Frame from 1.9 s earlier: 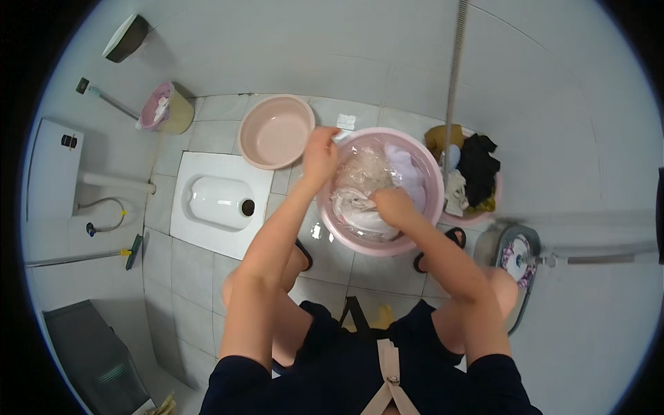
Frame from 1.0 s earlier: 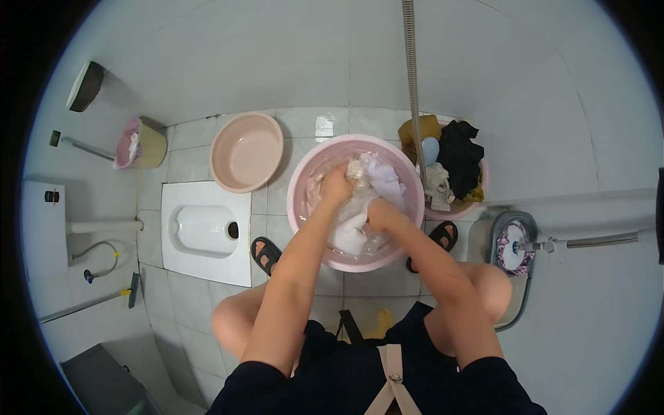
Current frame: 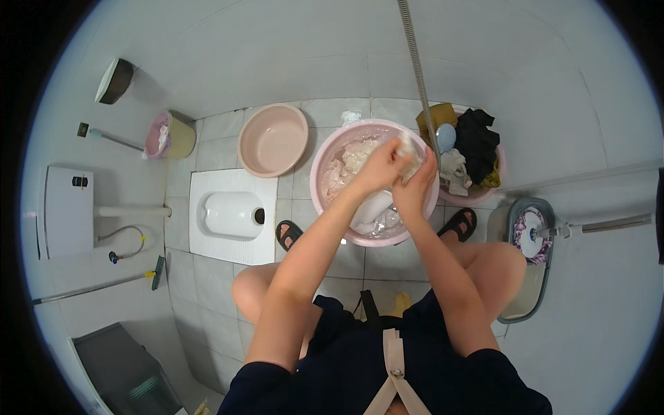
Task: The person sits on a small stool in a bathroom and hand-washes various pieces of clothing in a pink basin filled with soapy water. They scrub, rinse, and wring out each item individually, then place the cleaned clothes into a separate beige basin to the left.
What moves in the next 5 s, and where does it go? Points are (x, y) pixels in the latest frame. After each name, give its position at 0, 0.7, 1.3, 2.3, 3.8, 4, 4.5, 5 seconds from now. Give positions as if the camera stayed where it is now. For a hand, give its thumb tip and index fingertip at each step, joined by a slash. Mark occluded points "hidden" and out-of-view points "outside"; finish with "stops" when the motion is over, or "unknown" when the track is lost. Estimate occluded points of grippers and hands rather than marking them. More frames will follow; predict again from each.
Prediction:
small pale pink garment: (333, 182) (361, 164) (364, 164) (367, 179) (351, 182) (367, 191) (374, 173) (369, 175)
white garment: (380, 207) (392, 192) stops
left hand: (407, 154)/(406, 149) (357, 178)/(347, 167) (337, 146)/(346, 145) (351, 162)/(359, 164) (343, 160)/(364, 172) (360, 171)/(374, 174) (366, 171)/(386, 168) (384, 182)/(384, 183)
right hand: (399, 170)/(428, 149) (390, 184)/(394, 181) (385, 158)/(378, 149) (378, 152)/(383, 161) (339, 197)/(347, 196) (353, 158)/(357, 165) (370, 150)/(354, 144) (363, 129)/(371, 159)

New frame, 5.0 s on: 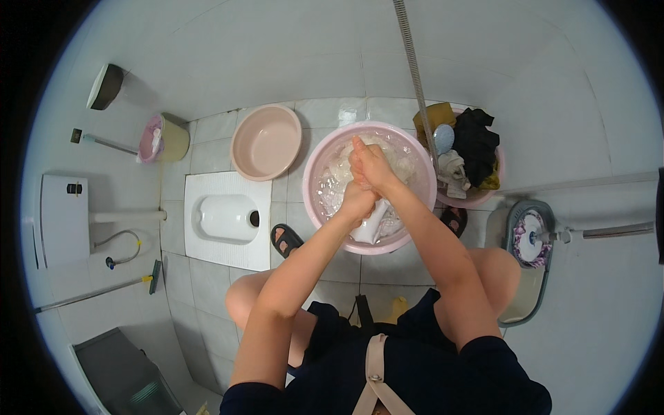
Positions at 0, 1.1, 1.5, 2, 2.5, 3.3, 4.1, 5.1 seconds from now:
small pale pink garment: (363, 182) (275, 158) stops
small beige garment: hidden hidden hidden hidden hidden (334, 176) (383, 144) (348, 179)
white garment: (373, 222) (354, 215) (365, 222) (352, 207) (363, 199) (373, 191) (383, 207) (383, 207)
left hand: (379, 189)/(379, 189) (303, 146)/(304, 128) (353, 182)/(359, 163) (338, 193)/(351, 173) (328, 181)/(335, 171) (352, 224)/(361, 218) (356, 154)/(365, 158) (330, 161)/(349, 160)
right hand: (356, 135)/(365, 166) (362, 219)/(359, 204) (371, 209)/(370, 207) (357, 178)/(339, 168) (356, 139)/(345, 128) (376, 216)/(375, 210) (368, 139)/(384, 139) (349, 191)/(357, 171)

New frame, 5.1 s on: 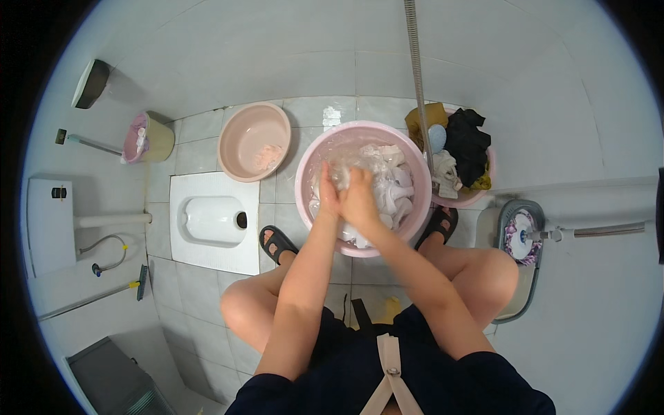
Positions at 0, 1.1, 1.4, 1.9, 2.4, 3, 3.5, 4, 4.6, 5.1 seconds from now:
small beige garment: (342, 178) (353, 172) (350, 181) (353, 173) (354, 167) (363, 175) (384, 183) (372, 179) (346, 185) (245, 132)
left hand: (324, 160)/(342, 159) (337, 163)/(344, 159) (321, 171)/(343, 166) (338, 175)/(332, 168) (347, 174)/(341, 150) (364, 171)/(378, 169) (384, 195)/(395, 177) (393, 198)/(391, 195) (362, 201)/(359, 182) (252, 141)/(233, 137)
right hand: (344, 191)/(352, 170) (366, 171)/(369, 158) (318, 210)/(324, 199) (375, 162)/(384, 153) (353, 179)/(346, 155) (354, 161)/(358, 140) (411, 164)/(365, 144) (357, 169)/(354, 157) (336, 185)/(338, 169) (401, 157)/(399, 149)

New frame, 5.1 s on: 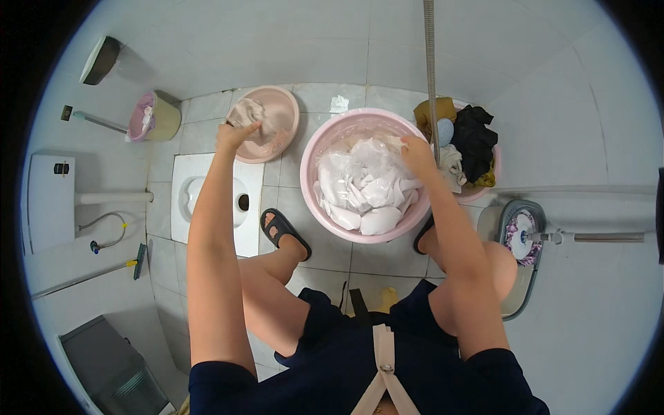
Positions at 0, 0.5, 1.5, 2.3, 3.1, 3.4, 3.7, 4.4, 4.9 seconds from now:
small beige garment: (250, 116) (265, 137) stops
white garment: (365, 189) (365, 189) (365, 189) (343, 225) (385, 224) stops
large cream garment: (382, 142) (371, 175) (358, 176) (377, 166) (368, 161) (376, 176) (373, 162) (374, 158) (381, 181)
left hand: (256, 126)/(238, 122) (352, 177)/(363, 166) (343, 197)/(344, 190) (303, 157)/(316, 141) (345, 160)/(345, 151) (353, 175)/(348, 155) (359, 174)/(353, 156) (297, 129)/(298, 141) (342, 196)/(337, 186)
right hand: (404, 148)/(402, 140) (366, 212)/(363, 210) (386, 203)/(383, 202) (416, 154)/(413, 147) (402, 107)/(404, 114) (395, 151)/(403, 141) (369, 177)/(381, 158) (433, 122)/(425, 120) (421, 182)/(422, 148)

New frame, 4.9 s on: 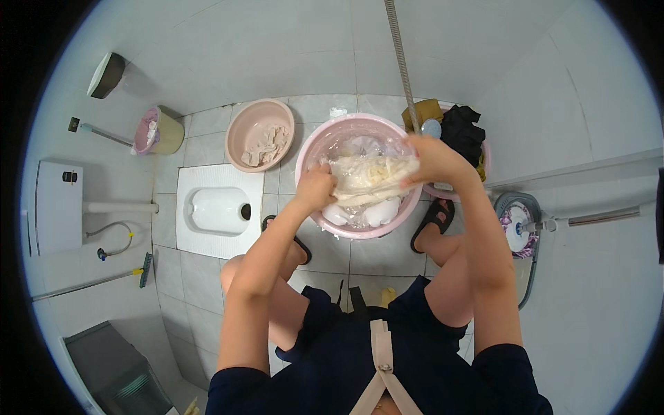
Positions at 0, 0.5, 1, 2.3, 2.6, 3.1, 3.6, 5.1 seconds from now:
large cream garment: (370, 177) (365, 169) (365, 173) (341, 160) (348, 171) (345, 164) (349, 182) (356, 190)
left hand: (336, 195)/(332, 185) (337, 148)/(336, 146) (355, 162)/(352, 152) (304, 131)/(318, 130) (339, 171)/(327, 165) (309, 145)/(323, 148) (333, 152)/(344, 153) (344, 186)/(341, 167)
right hand: (406, 175)/(406, 143) (381, 132)/(389, 134) (376, 152)/(379, 149) (372, 162)/(368, 151) (364, 162)/(368, 153) (327, 174)/(330, 160) (340, 147)/(344, 151) (366, 159)/(376, 148)

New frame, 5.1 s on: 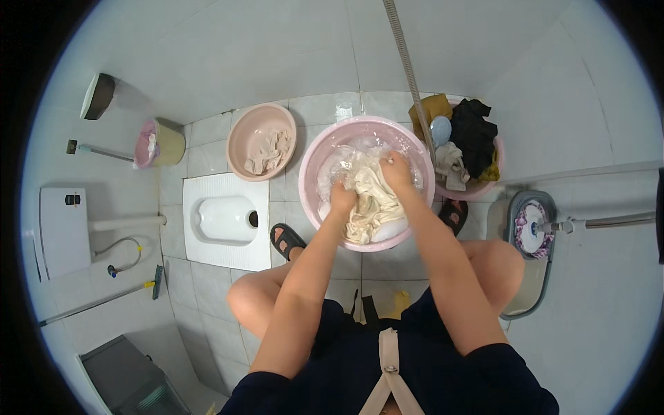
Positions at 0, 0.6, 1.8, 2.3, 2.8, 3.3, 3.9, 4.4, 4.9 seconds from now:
large cream garment: (367, 197) (381, 196) (378, 193) (364, 187) (356, 189) (364, 189) (367, 171) (370, 172) (383, 172)
left hand: (354, 193)/(351, 173) (342, 167)/(361, 168) (345, 166)/(358, 167) (343, 175)/(324, 162) (337, 173)/(331, 165) (350, 165)/(354, 167) (353, 200)/(360, 194) (342, 199)/(355, 193) (363, 187)/(361, 174)
right hand: (376, 164)/(387, 151) (338, 183)/(344, 182) (334, 191)/(341, 183) (378, 154)/(389, 143) (369, 171)/(371, 167) (359, 170)/(364, 166) (371, 206)/(376, 199) (359, 212)/(359, 207) (405, 159)/(406, 156)

